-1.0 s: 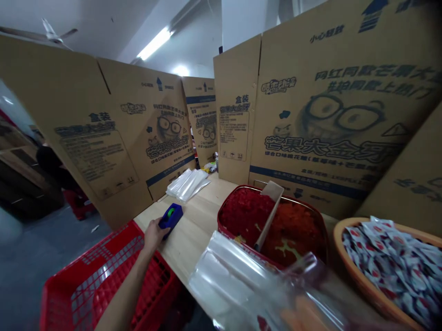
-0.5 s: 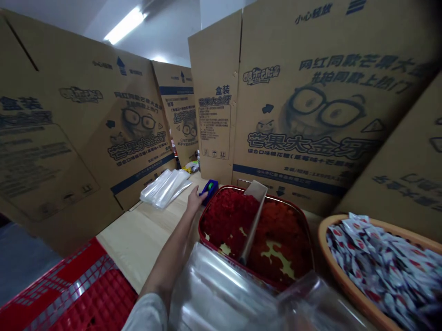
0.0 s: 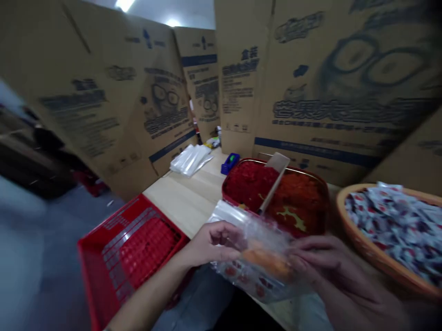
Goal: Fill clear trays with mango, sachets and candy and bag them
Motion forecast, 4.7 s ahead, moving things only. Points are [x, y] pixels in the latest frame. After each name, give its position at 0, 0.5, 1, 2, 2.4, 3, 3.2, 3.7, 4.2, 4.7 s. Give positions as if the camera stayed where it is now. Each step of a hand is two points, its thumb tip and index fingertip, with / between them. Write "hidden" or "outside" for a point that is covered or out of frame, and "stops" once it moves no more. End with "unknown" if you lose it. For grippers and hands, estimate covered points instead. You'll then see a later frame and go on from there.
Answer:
bagged candy tray: [257, 265] [179, 240] [183, 226] [191, 206] stops
orange mango piece: hidden hidden hidden hidden hidden hidden outside outside outside [435, 301]
left hand: [240, 261]/[243, 233] [170, 218]/[172, 214] unknown
right hand: [295, 260]/[294, 260] [277, 258]/[283, 239] [418, 319]/[393, 294] outside outside outside outside outside outside outside

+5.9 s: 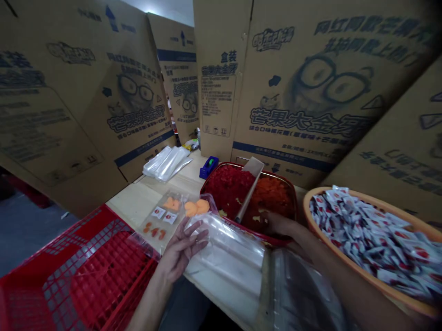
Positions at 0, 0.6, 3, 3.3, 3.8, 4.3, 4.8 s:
clear plastic tray: [206, 225] [211, 218] [202, 213] [202, 213] [195, 211] stops
orange mango piece: [191, 209] [198, 198] [193, 197] [191, 197] [183, 194] stops
orange mango piece: [202, 206] [208, 197] [202, 195] [200, 194] [193, 191] stops
orange gummy candies: hidden hidden [197, 227] [206, 224] [201, 221] stops
left hand: [194, 236]/[190, 216] [201, 220]/[199, 204] [196, 211]/[196, 203] [194, 209]/[194, 202] [187, 209]/[185, 201] stops
right hand: [266, 229]/[262, 225] [240, 223]/[235, 220] [202, 221]/[200, 224] [224, 211]/[219, 215] [229, 211]/[227, 211] unknown

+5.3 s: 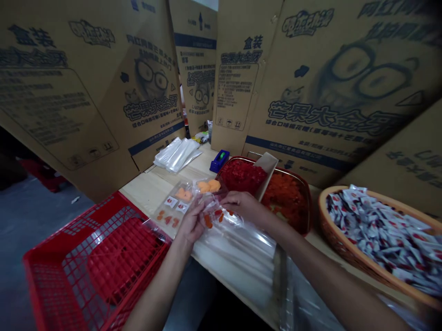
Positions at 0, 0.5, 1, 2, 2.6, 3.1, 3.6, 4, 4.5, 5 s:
clear plastic tray: [214, 205] [255, 231] [325, 259] [372, 266] [370, 268] [381, 279] [368, 302] [301, 275] [265, 272] [255, 279]
orange mango piece: [203, 187] [245, 200] [312, 222] [352, 228] [353, 231] [358, 237] [361, 258] [298, 236] [260, 235] [249, 241]
orange mango piece: [214, 186] [261, 202] [334, 229] [376, 235] [379, 239] [385, 246] [389, 272] [319, 246] [278, 242] [265, 247]
orange gummy candies: [220, 217] [259, 254] [335, 287] [380, 294] [381, 298] [383, 305] outside [301, 303] [264, 301] [255, 312]
red gummy candy: [218, 212] [257, 244] [331, 277] hidden hidden hidden [364, 322] [300, 291] [264, 291] [255, 301]
white and red sachet: hidden hidden hidden [355, 254] [351, 256] [354, 262] [345, 281] [287, 260] [251, 262] [242, 268]
white and red sachet: hidden hidden hidden hidden hidden [411, 278] outside [321, 275] [280, 272] [269, 278]
clear plastic tray lid: hidden [335, 325] [335, 325] [335, 325] [335, 325] [335, 325] [335, 325] [335, 325] [335, 325] [317, 307]
left hand: [206, 202]/[204, 194] [242, 229]/[239, 210] [317, 265]/[301, 228] [363, 282]/[354, 241] [355, 280]/[347, 239] [358, 287]/[350, 242] [334, 302]/[341, 260] [281, 285]/[287, 243] [246, 288]/[246, 241] [237, 296]/[236, 247]
right hand: [225, 206]/[220, 208] [364, 237]/[371, 227] [373, 238]/[370, 238] [387, 236]/[380, 241] [421, 243]/[406, 229] [432, 290]/[420, 278] outside outside/[378, 308] unknown

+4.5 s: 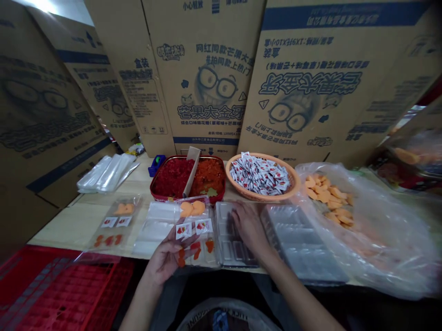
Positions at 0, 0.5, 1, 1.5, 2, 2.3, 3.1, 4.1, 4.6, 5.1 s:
clear plastic tray: [194, 233] [190, 241] [191, 240] [206, 243] [204, 235] [229, 227] [246, 213] [240, 196] [234, 177] [237, 174]
orange mango piece: [186, 209] [181, 218] [182, 217] [186, 213] [192, 208] [224, 199] [249, 185] [248, 173] [247, 158] [251, 155]
orange mango piece: [199, 208] [193, 216] [193, 215] [198, 212] [205, 208] [238, 202] [262, 192] [260, 181] [258, 167] [262, 163]
orange gummy candies: [196, 252] [192, 263] [195, 260] [210, 263] [209, 256] [232, 246] [240, 227] [230, 207] [218, 191] [220, 184]
red gummy candy: [195, 246] [192, 256] [194, 253] [201, 252] [209, 251] [232, 243] [241, 224] [232, 205] [220, 188] [222, 182]
white and red sachet: [184, 231] [179, 240] [181, 239] [196, 240] [192, 229] [218, 218] [238, 199] [233, 183] [228, 167] [232, 162]
white and red sachet: [204, 226] [199, 235] [201, 233] [206, 231] [214, 229] [240, 224] [257, 213] [251, 199] [244, 183] [246, 179]
clear plastic tray lid: [236, 235] [232, 236] [236, 235] [212, 244] [208, 234] [232, 227] [247, 214] [240, 196] [233, 177] [237, 174]
clear plastic bag: hidden hidden hidden hidden [160, 231] [160, 231] [178, 227] [187, 242] [186, 248] [187, 249]
left hand: [178, 250]/[181, 220] [174, 260]/[176, 228] [177, 258]/[179, 225] [191, 237]/[197, 224] [198, 238]/[197, 217] [190, 218]/[190, 208] [185, 217]/[184, 209] [196, 224]/[197, 226] [195, 226]/[196, 224] [200, 231]/[190, 222]

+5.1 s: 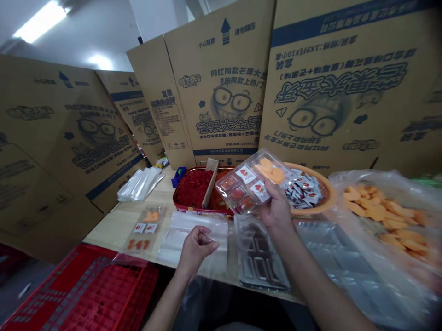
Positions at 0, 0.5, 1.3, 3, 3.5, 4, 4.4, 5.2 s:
clear plastic tray: [251, 186] [249, 186] [230, 208] [139, 246] [143, 237] [147, 226] stops
orange mango piece: [264, 166] [261, 170] [229, 187] [139, 222] [143, 218] [149, 213] stops
orange mango piece: [277, 175] [274, 178] [243, 188] [149, 221] [152, 217] [156, 213] stops
orange gummy candies: [237, 195] [236, 198] [226, 228] hidden hidden hidden [139, 241] [139, 241]
red gummy candy: [238, 193] [238, 195] [227, 225] hidden hidden hidden hidden hidden
white and red sachet: [245, 174] [243, 177] [221, 205] hidden hidden [141, 225] stops
white and red sachet: [261, 190] [257, 192] [242, 210] hidden hidden [151, 225] stops
clear plastic tray lid: [251, 186] [249, 186] [230, 208] [139, 246] [143, 237] [147, 226] stops
clear plastic bag: [206, 259] [207, 257] [216, 251] [136, 251] [142, 240] [147, 228] stops
clear plastic tray: hidden hidden hidden [335, 274] [335, 274] [335, 274] [336, 283] [326, 278]
left hand: [219, 242]/[209, 233] [218, 242]/[209, 231] [215, 234]/[214, 231] [133, 202]/[134, 207] unknown
right hand: [264, 180]/[265, 174] [262, 184]/[265, 176] [239, 198]/[237, 191] unknown

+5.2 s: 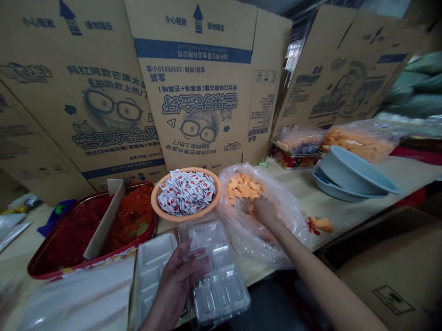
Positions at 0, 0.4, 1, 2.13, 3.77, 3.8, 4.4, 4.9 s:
clear plastic tray: [215, 271] [218, 268] [220, 269] [217, 268] [154, 262] [154, 262] [140, 259] [128, 265]
orange mango piece: hidden [232, 208] [207, 234] [195, 232] [125, 242] [124, 242] [105, 250] [89, 258]
orange mango piece: hidden hidden hidden hidden [140, 233] [138, 233] [120, 241] [102, 252]
white and red sachet: hidden hidden hidden hidden hidden hidden [135, 228] [107, 286]
left hand: [200, 259]/[191, 242] [202, 257]/[196, 239] [202, 263]/[198, 240] [188, 263]/[186, 239] [124, 277]/[125, 247] [123, 277]/[124, 247] [104, 290]/[107, 256] [92, 307]/[98, 265]
right hand: [256, 205]/[253, 205] [232, 209]/[228, 205] [213, 228]/[215, 238] unknown

